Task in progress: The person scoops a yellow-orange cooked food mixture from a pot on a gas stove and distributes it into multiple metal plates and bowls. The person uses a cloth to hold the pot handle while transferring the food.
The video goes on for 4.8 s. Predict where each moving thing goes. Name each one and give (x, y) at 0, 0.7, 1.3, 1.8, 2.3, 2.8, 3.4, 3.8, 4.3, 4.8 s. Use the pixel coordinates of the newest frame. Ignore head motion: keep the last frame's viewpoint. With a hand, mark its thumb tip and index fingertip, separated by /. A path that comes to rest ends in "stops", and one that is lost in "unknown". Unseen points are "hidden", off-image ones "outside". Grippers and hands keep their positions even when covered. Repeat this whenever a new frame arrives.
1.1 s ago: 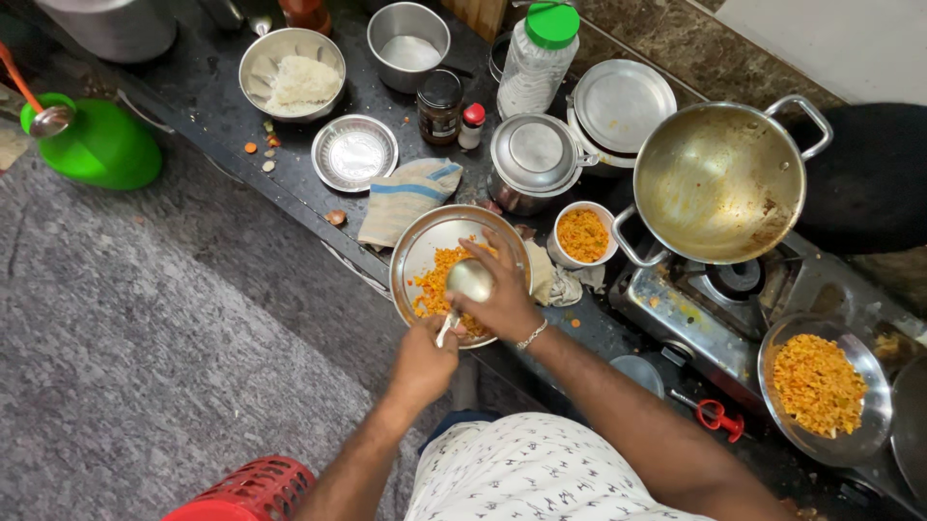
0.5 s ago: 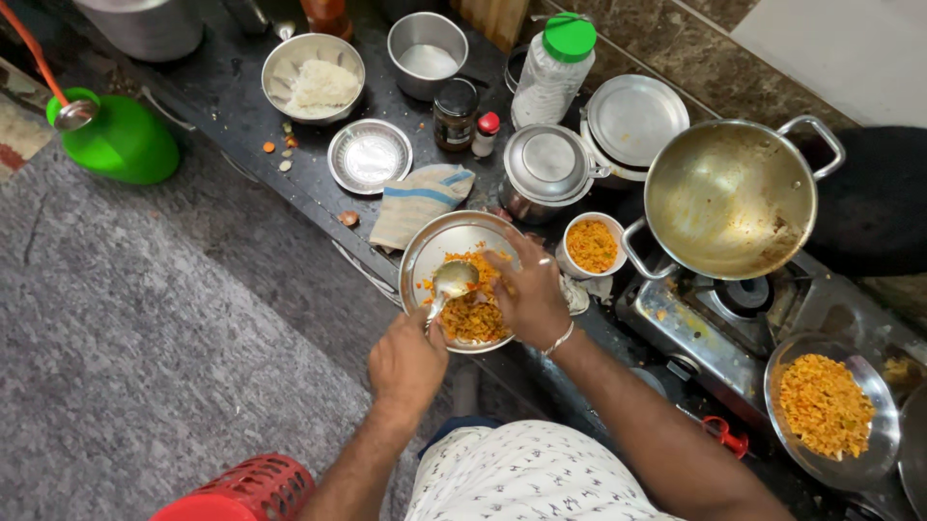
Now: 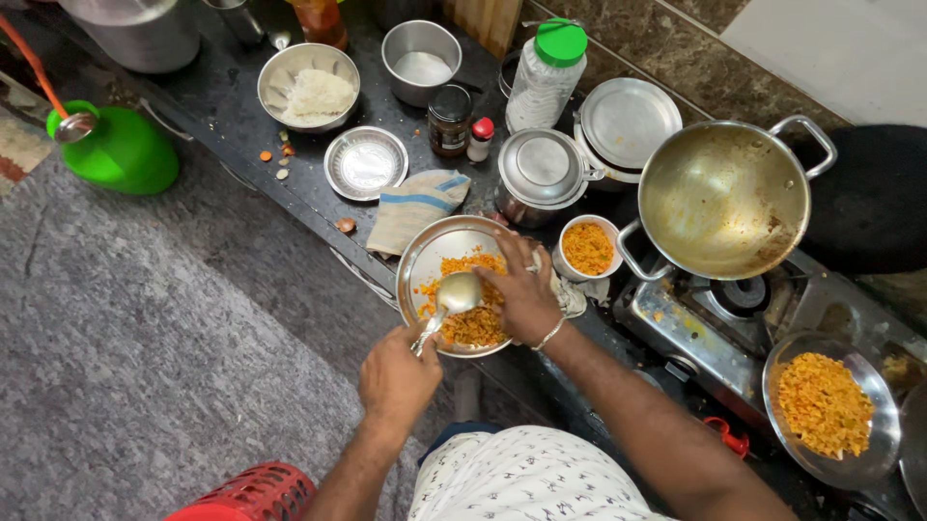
steel ladle: (449, 305) (403, 278) (477, 217) (673, 232) (671, 243) (656, 241) stops
clear round plastic lid: (635, 411) (635, 411) (635, 411) (635, 411) (635, 411) (635, 411) (635, 411) (635, 411) (635, 411) (648, 425)
left hand: (431, 339)/(426, 323) (395, 308)/(388, 299) (461, 261)/(457, 239) (677, 242)/(668, 226) (663, 240)/(638, 226) (569, 335)/(551, 346) (529, 459)/(514, 468) (432, 415)/(421, 425) (462, 423)/(454, 406) (612, 436)/(618, 435)
right hand: (500, 304)/(477, 269) (493, 287)/(494, 276) (501, 316)/(508, 287) (632, 367)/(624, 360) (662, 365)/(648, 359) (715, 392)/(677, 383) (665, 387)/(639, 404) (546, 335)/(549, 327) (518, 353)/(517, 347) (724, 500)/(696, 484)

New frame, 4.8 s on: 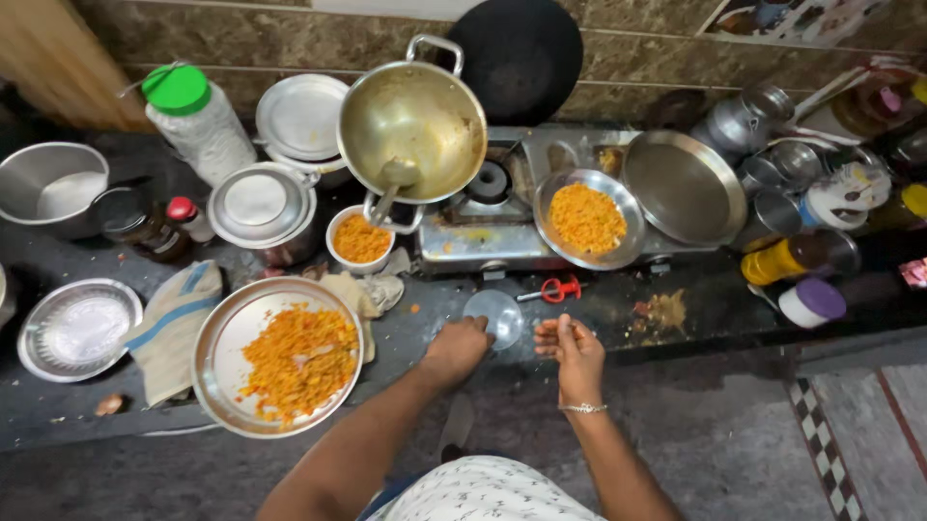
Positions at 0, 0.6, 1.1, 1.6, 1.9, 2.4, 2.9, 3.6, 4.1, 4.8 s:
clear round plastic lid: (492, 318) (430, 329) (364, 241) (345, 231) (348, 243) (352, 238) (356, 233) (342, 232) stops
large steel plate of orange rice: (278, 356) (278, 356) (278, 356) (278, 356) (278, 356) (278, 356) (278, 356) (278, 356) (278, 356) (283, 380)
left hand: (480, 348)/(484, 342) (408, 325)/(395, 324) (346, 236)/(318, 220) (398, 249)/(354, 218) (395, 247)/(373, 211) (386, 242)/(382, 219) (394, 231)/(379, 206) (412, 293)/(378, 258) (222, 443)/(232, 447) (218, 438)/(247, 434)
right hand: (563, 321)/(545, 327) (529, 267)/(514, 279) (493, 267)/(481, 279) (490, 269)/(479, 281) (494, 263)/(482, 277) (502, 262)/(489, 274) (573, 252)/(552, 261) (646, 249)/(621, 269) (563, 288)/(541, 310) (451, 342)/(442, 361)

